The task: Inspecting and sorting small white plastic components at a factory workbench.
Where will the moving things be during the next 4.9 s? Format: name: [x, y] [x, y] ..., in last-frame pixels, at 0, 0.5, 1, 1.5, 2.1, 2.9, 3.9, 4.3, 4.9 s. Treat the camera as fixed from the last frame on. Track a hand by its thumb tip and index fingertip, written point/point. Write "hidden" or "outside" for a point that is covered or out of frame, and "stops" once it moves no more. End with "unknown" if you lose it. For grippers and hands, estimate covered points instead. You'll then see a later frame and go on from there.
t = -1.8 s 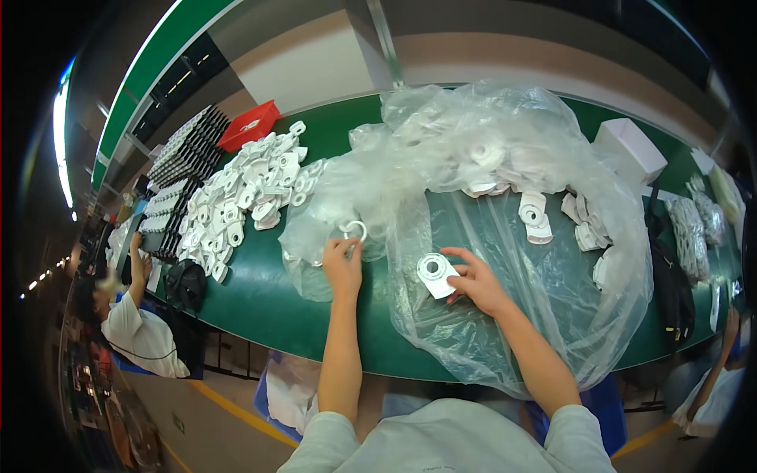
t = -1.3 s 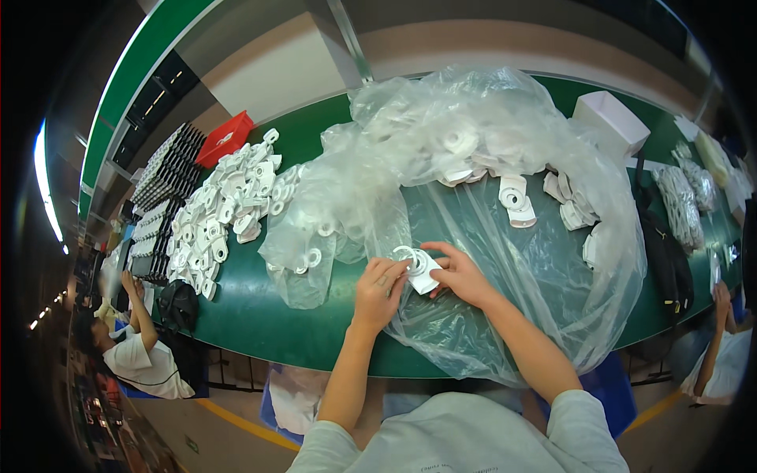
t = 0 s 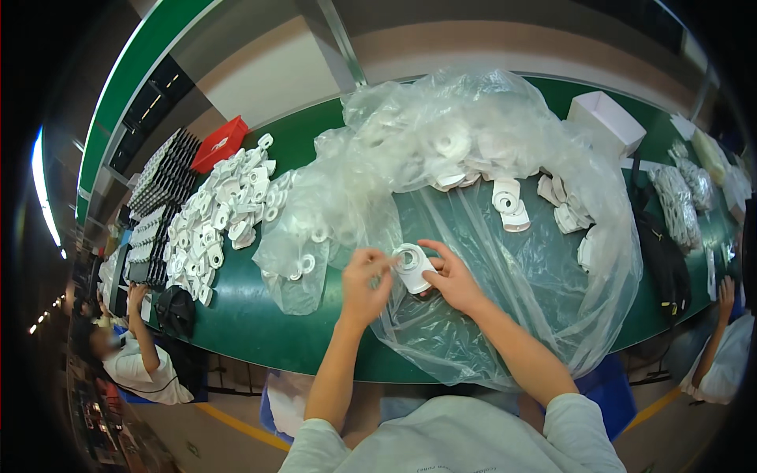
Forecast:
white plastic housing plate: [414, 268] [417, 268] [416, 270] [419, 274] [415, 275] [416, 287] [421, 279] [341, 305] hidden
large white plastic ring: [408, 258] [411, 258] [411, 260] [416, 264] [413, 270] [412, 276] [415, 272] [327, 303] hidden
left hand: [386, 270]/[392, 254] [396, 260]/[399, 252] [396, 261]/[399, 256] [400, 267]/[402, 259] [406, 276]/[408, 263] [405, 282]/[408, 273] [413, 280]/[408, 264] [317, 304]/[315, 298] [445, 337]/[454, 321]
right hand: [424, 275]/[418, 247] [426, 275]/[419, 257] [424, 277]/[418, 259] [422, 267]/[414, 263] [416, 275]/[409, 270] [417, 277]/[413, 277] [428, 258]/[422, 265] [434, 259]/[424, 269] [432, 254]/[421, 262]

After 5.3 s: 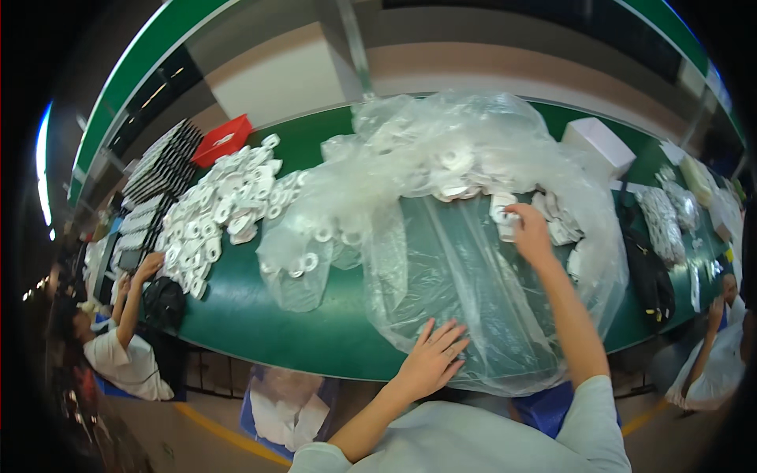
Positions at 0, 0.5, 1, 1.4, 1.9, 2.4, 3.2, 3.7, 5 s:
white plastic housing plate: [503, 209] [497, 208] [470, 243] [438, 289] [428, 302] [412, 282] [413, 280] [415, 278] [418, 264]
small white plastic ring: [296, 268] [296, 268] [335, 296] [428, 286] [420, 297] [407, 274] [407, 273] [408, 270] [414, 256]
large white plastic ring: hidden hidden hidden hidden hidden hidden hidden [339, 256] [413, 257]
large white plastic ring: hidden hidden hidden hidden hidden hidden [339, 256] [325, 276] [325, 277]
left hand: [456, 357]/[465, 335] [302, 277]/[295, 271] [336, 311]/[333, 303] [421, 313]/[429, 298] [405, 304]/[407, 286] [350, 249]/[345, 245] [319, 243]/[318, 240] [330, 252]/[335, 250] [401, 256]/[399, 254]
right hand: [517, 221]/[507, 209] [518, 216]/[513, 206] [483, 258]/[474, 226] [440, 310]/[434, 274] [427, 290]/[424, 293] [412, 270]/[406, 272] [412, 270]/[406, 272] [413, 269]/[407, 269] [421, 267]/[413, 253]

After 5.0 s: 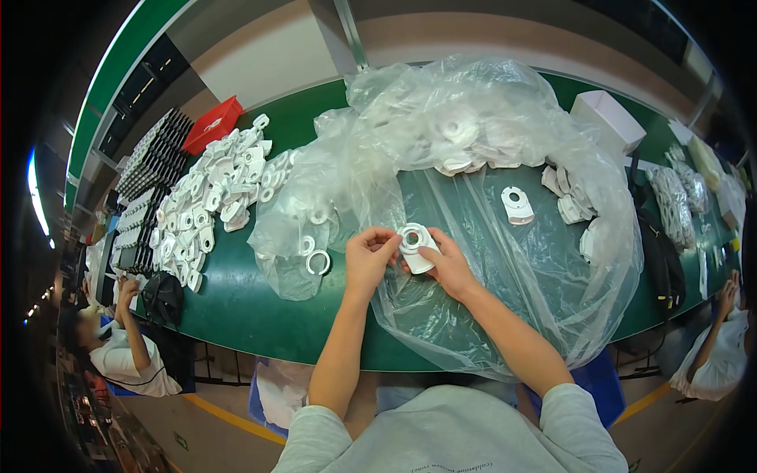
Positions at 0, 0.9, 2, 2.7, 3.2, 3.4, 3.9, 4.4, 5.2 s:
white plastic housing plate: [418, 247] [420, 250] [420, 264] hidden hidden hidden hidden hidden hidden
small white plastic ring: [413, 238] [415, 241] [416, 254] hidden hidden hidden hidden hidden hidden
large white plastic ring: [412, 238] [414, 241] [415, 254] hidden hidden hidden hidden hidden hidden
white plastic housing plate: [517, 206] [517, 206] [517, 206] [517, 206] [517, 206] [518, 205] [466, 246] [429, 292] [426, 288]
small white plastic ring: [306, 245] [306, 245] [306, 245] [306, 245] [306, 245] [306, 245] [300, 278] [392, 269] [416, 277]
left hand: [399, 237]/[397, 235] [400, 240]/[403, 234] [410, 243]/[410, 239] [190, 236]/[174, 234] [302, 269]/[302, 263] [297, 259]/[290, 251] [311, 291]/[306, 281] [391, 283]/[391, 273] [409, 290]/[410, 275]
right hand: [421, 248]/[412, 233] [417, 254]/[411, 238] [421, 243]/[417, 257] [425, 239]/[413, 250] [542, 191]/[544, 189] [516, 206]/[535, 200] [476, 246]/[474, 224] [430, 284]/[422, 263] [423, 281]/[423, 257]

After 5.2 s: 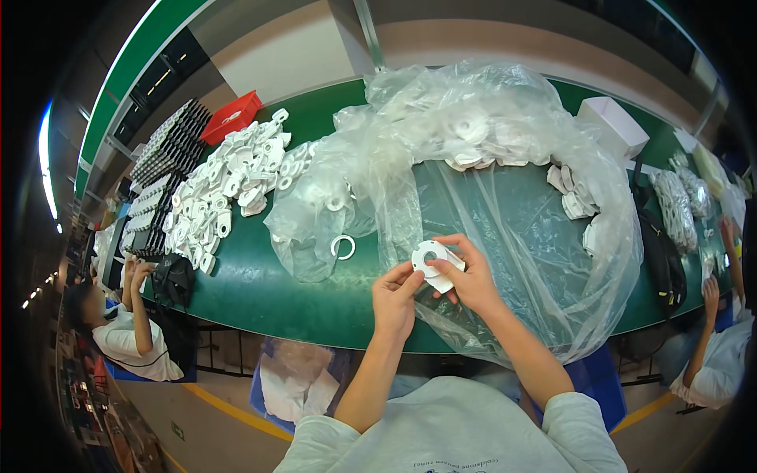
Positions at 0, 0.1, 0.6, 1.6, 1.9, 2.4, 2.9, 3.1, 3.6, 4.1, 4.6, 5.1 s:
white plastic housing plate: [436, 265] [436, 266] [429, 264] [449, 245] [444, 245] [445, 246] [444, 248] [444, 245] stops
small white plastic ring: [427, 259] [426, 259] [424, 257] [444, 236] [436, 237] [434, 242] [433, 244] [435, 242] [439, 239] [442, 237] [443, 233] [438, 237]
large white plastic ring: [342, 247] [342, 247] [342, 247] [342, 240] [401, 220] [434, 239] [432, 242] [435, 238] [439, 237] stops
left hand: [419, 273]/[420, 259] [419, 274]/[420, 259] [421, 274]/[415, 258] [339, 253]/[337, 244] [387, 208]/[392, 205] [430, 225]/[434, 221] [431, 233]/[436, 225] [427, 228]/[432, 219] [421, 222]/[426, 216] [423, 224]/[429, 219] [431, 231]/[433, 221] [426, 226]/[429, 221]
right hand: [433, 263]/[434, 242] [433, 264]/[433, 242] [435, 265]/[438, 238] [456, 226]/[437, 237] [448, 248]/[432, 233] [448, 265]/[429, 237] [439, 260]/[428, 240] [440, 255]/[430, 238] [443, 250]/[433, 235] [446, 248]/[434, 233] [445, 245]/[436, 231] [455, 228]/[432, 232]

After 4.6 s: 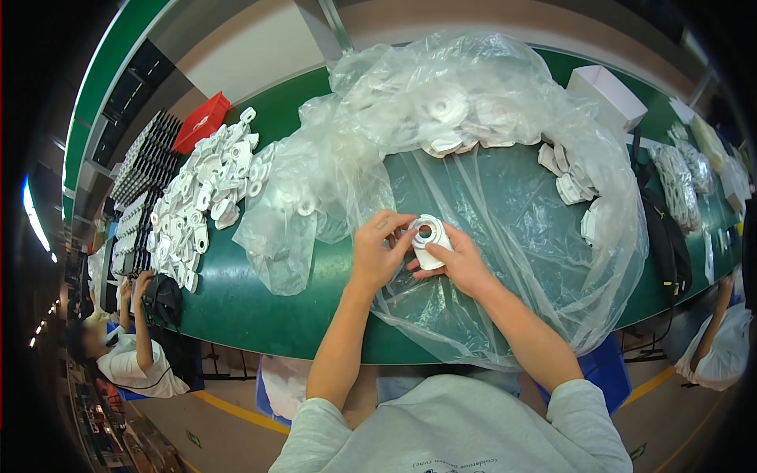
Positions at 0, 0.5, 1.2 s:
right hand: [427, 245]/[417, 228] [436, 225]/[412, 230] [427, 246]/[416, 229]

